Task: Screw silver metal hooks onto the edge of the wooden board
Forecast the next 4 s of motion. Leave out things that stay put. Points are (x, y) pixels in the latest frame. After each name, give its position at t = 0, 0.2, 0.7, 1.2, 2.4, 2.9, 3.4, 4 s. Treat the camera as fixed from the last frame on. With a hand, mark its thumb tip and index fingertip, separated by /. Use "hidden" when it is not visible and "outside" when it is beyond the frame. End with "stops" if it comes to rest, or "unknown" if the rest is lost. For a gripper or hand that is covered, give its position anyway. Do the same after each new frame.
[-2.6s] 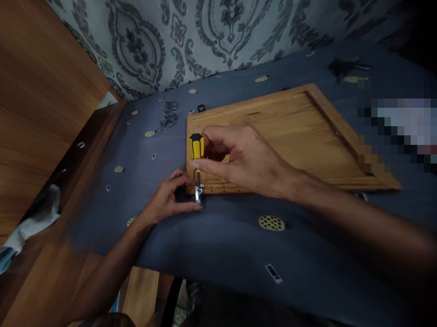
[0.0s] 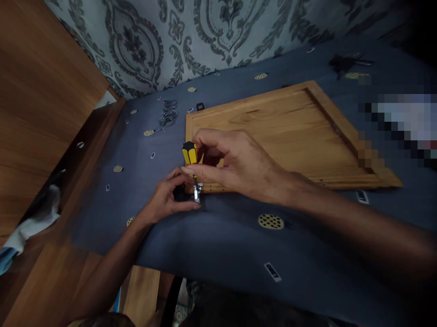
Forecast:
yellow and black screwdriver: (191, 161) (192, 163) (200, 150) (198, 154) (194, 161) (200, 150) (198, 155) (198, 159)
right hand: (184, 167)/(203, 165) (182, 170)/(207, 171) (185, 154)/(211, 158) (185, 159)/(210, 161) (184, 168)/(205, 168) (185, 154)/(208, 158) (186, 159)/(205, 163) (189, 166)/(206, 167)

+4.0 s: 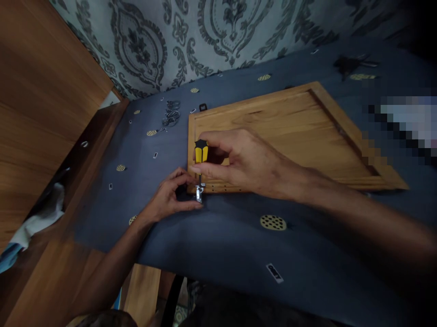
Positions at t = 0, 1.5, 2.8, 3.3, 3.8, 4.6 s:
yellow and black screwdriver: (201, 159) (203, 154) (197, 165) (195, 169) (223, 127) (240, 137)
right hand: (192, 166)/(209, 167) (195, 159)/(205, 165) (187, 173)/(204, 173) (175, 178)/(203, 173) (197, 128)/(218, 137) (232, 129)/(231, 127)

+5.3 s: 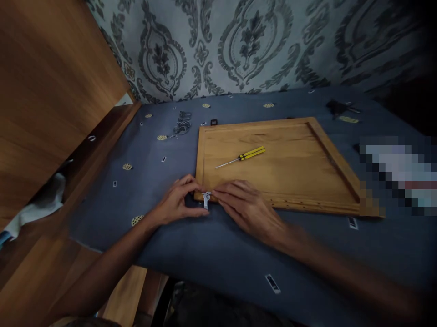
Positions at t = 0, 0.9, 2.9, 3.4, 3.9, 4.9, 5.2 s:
yellow and black screwdriver: (244, 157) (244, 157) (243, 163) (255, 160) (299, 147) (229, 165) (225, 167)
right hand: (219, 199)/(206, 198) (220, 201)/(209, 198) (255, 165)/(249, 160) (255, 164)/(252, 160) (290, 130)/(291, 122) (228, 154)/(232, 165) unknown

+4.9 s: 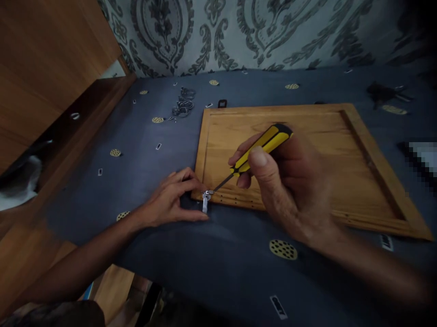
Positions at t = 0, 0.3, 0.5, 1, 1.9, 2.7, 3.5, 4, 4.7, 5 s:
yellow and black screwdriver: (246, 163) (239, 166) (235, 167) (229, 171) (224, 177) (235, 165) (226, 174) (228, 175) (238, 165) (236, 167)

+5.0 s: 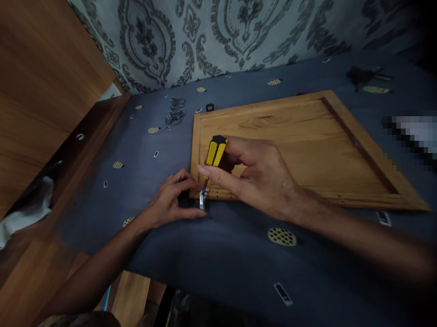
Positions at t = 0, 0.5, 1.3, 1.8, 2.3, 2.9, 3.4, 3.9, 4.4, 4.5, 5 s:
yellow and black screwdriver: (213, 161) (210, 169) (217, 159) (206, 174) (209, 169) (213, 161) (214, 162) (213, 169) (212, 173) (212, 174) (211, 169)
right hand: (194, 166)/(205, 171) (191, 177)/(212, 178) (196, 164)/(217, 168) (192, 180)/(199, 178) (204, 182)/(209, 186) (196, 167)/(216, 170) (197, 170)/(214, 172) (199, 179)/(196, 168) (192, 178)/(222, 177) (191, 177)/(225, 175) (195, 175)/(213, 174)

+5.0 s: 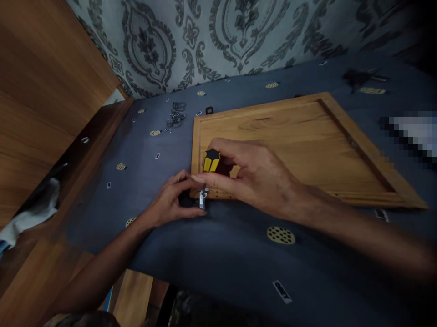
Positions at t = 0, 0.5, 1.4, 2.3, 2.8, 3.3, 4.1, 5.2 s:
yellow and black screwdriver: (210, 168) (211, 167) (214, 164) (216, 161) (214, 167) (208, 165) (208, 168) (216, 158)
right hand: (194, 174)/(212, 173) (194, 171)/(209, 172) (196, 170)/(212, 173) (196, 162)/(228, 167) (192, 171)/(220, 171) (199, 172)/(212, 177) (199, 178)/(204, 183) (196, 164)/(216, 172)

